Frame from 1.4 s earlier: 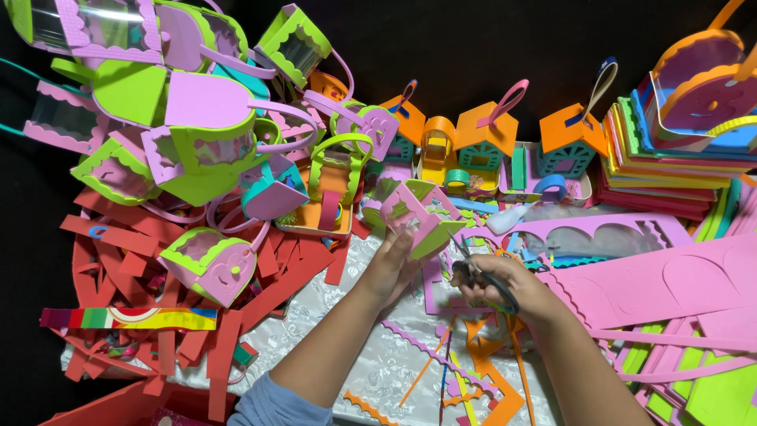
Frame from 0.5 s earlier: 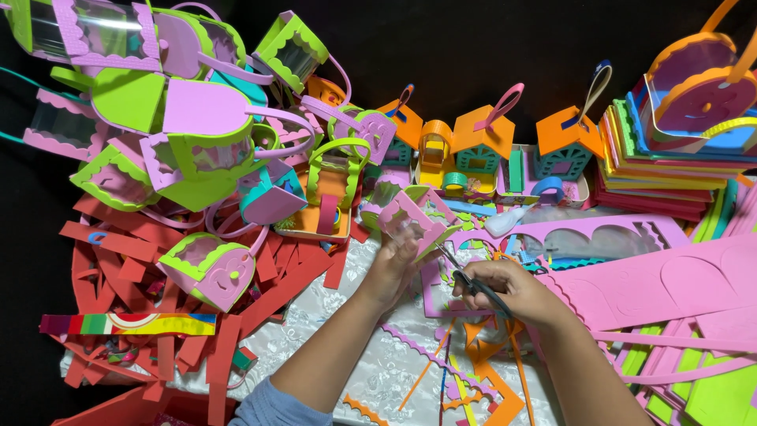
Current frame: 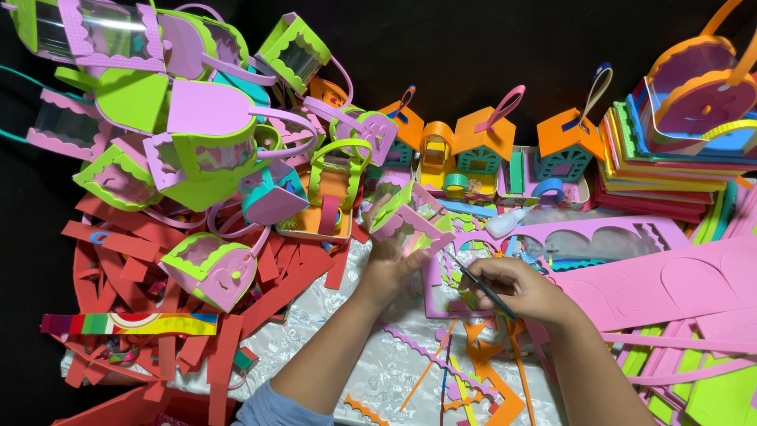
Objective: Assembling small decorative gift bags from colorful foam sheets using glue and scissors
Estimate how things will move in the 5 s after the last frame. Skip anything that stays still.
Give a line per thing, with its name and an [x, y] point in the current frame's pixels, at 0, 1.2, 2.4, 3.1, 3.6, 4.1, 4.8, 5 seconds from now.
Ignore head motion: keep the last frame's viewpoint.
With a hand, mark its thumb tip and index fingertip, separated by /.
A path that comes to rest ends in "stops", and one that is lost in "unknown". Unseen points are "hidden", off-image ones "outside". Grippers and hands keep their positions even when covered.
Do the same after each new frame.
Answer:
pink and green foam gift bag: [409, 220] [408, 222] [417, 225] [415, 223] [418, 224] [418, 223] [417, 217] [427, 228]
black-handled scissors: [478, 282] [480, 267] [481, 280] [483, 276] [486, 278] [485, 276] [480, 257] [478, 268]
left hand: [424, 256]/[390, 208] [433, 261]/[401, 202] [436, 268]/[403, 203] [437, 262]/[399, 199] [439, 262]/[395, 199] [438, 260]/[397, 202] [417, 252]/[418, 209] [447, 278]/[414, 203]
right hand: [472, 299]/[471, 294] [474, 285]/[479, 265] [469, 302]/[475, 287] [473, 290]/[491, 288] [473, 294]/[488, 288] [471, 289]/[491, 288] [485, 265]/[492, 255] [484, 274]/[483, 258]

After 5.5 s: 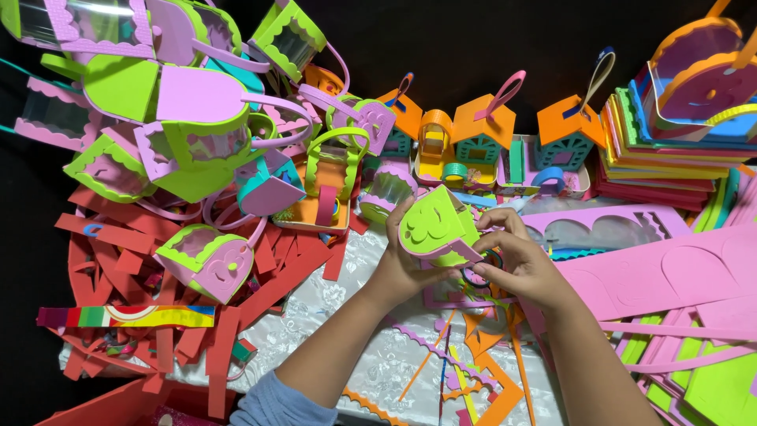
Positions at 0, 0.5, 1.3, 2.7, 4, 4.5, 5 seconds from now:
pink and green foam gift bag: [439, 228] [444, 232] [459, 230] [468, 232] [465, 235] [464, 234] [456, 229]
small white glue bottle: [511, 207] [511, 207] [511, 207] [511, 207] [507, 214] [512, 228] [518, 229]
left hand: [460, 275]/[410, 196] [467, 275]/[415, 202] [469, 271]/[434, 206] [457, 256]/[448, 251] [460, 265]/[460, 253] [452, 262]/[460, 244] [450, 255]/[453, 238]
right hand: [473, 265]/[471, 254] [476, 264]/[478, 262] [489, 249]/[489, 251] [463, 260]/[490, 211] [493, 229]/[498, 207] [493, 229]/[514, 216] [492, 234]/[521, 220]

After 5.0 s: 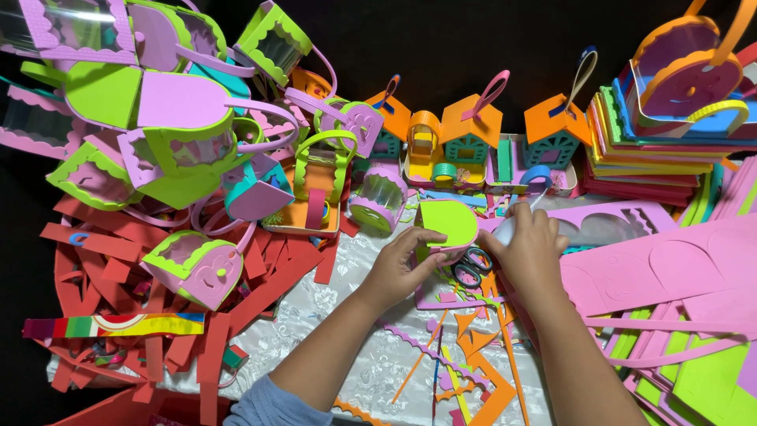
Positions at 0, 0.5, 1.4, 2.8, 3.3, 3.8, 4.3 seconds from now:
left hand: [440, 256]/[443, 239] [440, 262]/[445, 248] [447, 269]/[453, 253] [446, 268]/[452, 253] [433, 249]/[440, 229] [439, 255]/[447, 230] [442, 258]/[450, 225]
right hand: [483, 234]/[511, 219] [508, 229]/[510, 214] [505, 225]/[493, 227] [508, 226]/[499, 228] [504, 217]/[518, 221] [448, 254]/[450, 222] [449, 254]/[451, 227]

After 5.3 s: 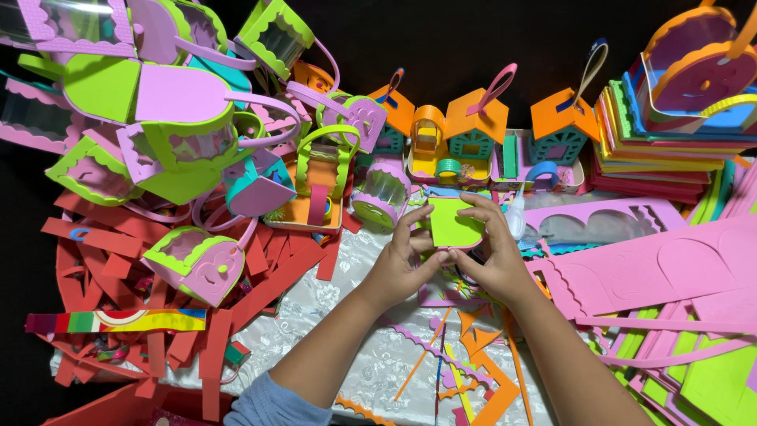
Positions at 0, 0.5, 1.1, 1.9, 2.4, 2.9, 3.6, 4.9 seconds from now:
pink and green foam gift bag: [453, 225] [460, 225] [460, 229] [456, 231] [457, 232] [455, 236] [442, 251] [450, 248]
left hand: [446, 258]/[437, 210] [440, 253]/[438, 222] [440, 252]/[436, 219] [437, 257]/[426, 219] [433, 258]/[422, 218] [432, 259]/[421, 218] [407, 232]/[409, 208] [453, 273]/[431, 204]
right hand: [453, 249]/[459, 216] [449, 250]/[470, 205] [448, 253]/[466, 208] [444, 254]/[479, 219] [444, 259]/[479, 220] [443, 258]/[472, 224] [445, 279]/[476, 220] [468, 249]/[471, 205]

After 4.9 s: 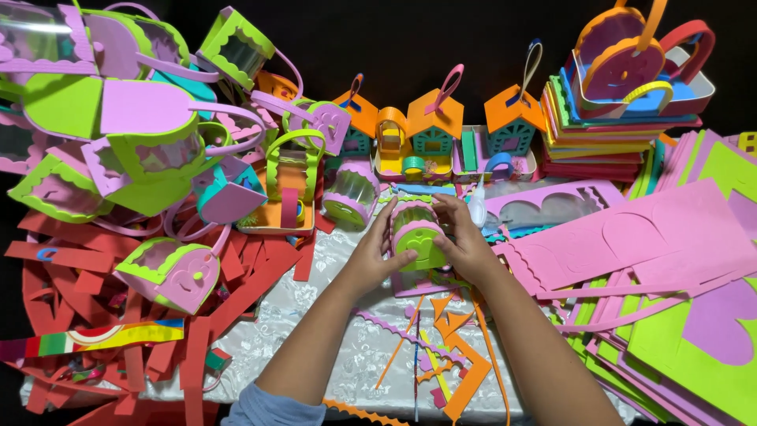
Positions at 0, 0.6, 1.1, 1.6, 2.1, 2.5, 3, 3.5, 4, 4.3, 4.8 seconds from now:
pink and green foam gift bag: [418, 235] [404, 249] [393, 263] [408, 244] [405, 242] stops
pink die-cut foam sheet: [615, 239] [615, 239] [615, 239] [615, 239] [615, 239] [615, 239] [636, 243] [595, 233] [624, 233] [622, 229] [629, 229]
left hand: [421, 257]/[397, 196] [405, 268]/[381, 205] [391, 303]/[373, 234] [403, 281]/[383, 216] [404, 278]/[377, 213] [403, 274]/[382, 215] [507, 313]/[522, 272] [524, 270]/[525, 252] [529, 251]/[513, 250] [531, 256]/[527, 244] [530, 252]/[529, 246]
right hand: [434, 234]/[435, 195] [452, 214]/[433, 204] [448, 214]/[429, 216] [446, 213]/[429, 217] [442, 221]/[428, 224] [493, 196]/[487, 185] [530, 243]/[535, 245] [537, 222]/[529, 221] [532, 234]/[533, 234] [538, 232]/[534, 233] [537, 240]/[530, 245]

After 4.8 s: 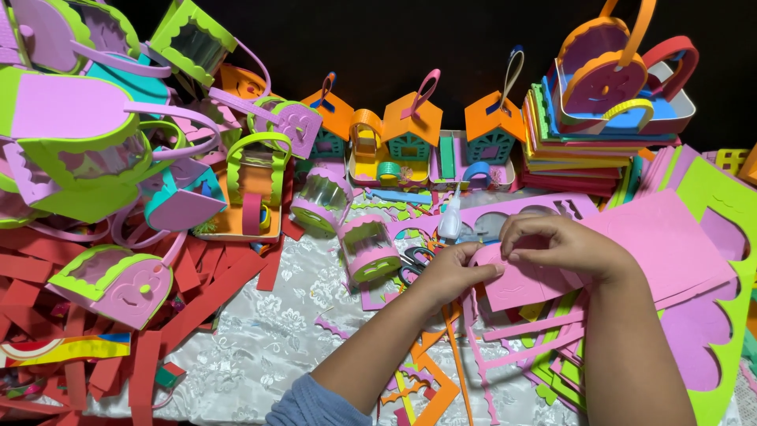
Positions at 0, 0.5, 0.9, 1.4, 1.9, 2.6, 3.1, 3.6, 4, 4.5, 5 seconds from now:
left hand: [503, 268]/[503, 261] [491, 270]/[496, 261] [493, 270]/[495, 263] [498, 268]/[499, 261] [498, 274]/[498, 266] [504, 270]/[498, 260] [521, 281]/[504, 262] [534, 263]/[530, 261] [530, 267]/[529, 259] [529, 266]/[528, 254] [528, 265]/[528, 252]
right hand: [511, 256]/[504, 261] [497, 265]/[499, 254] [499, 267]/[502, 255] [502, 262]/[502, 260] [501, 265]/[504, 259] [534, 228]/[524, 228] [528, 250]/[528, 254] [537, 237]/[531, 231] [549, 249]/[546, 251] stops

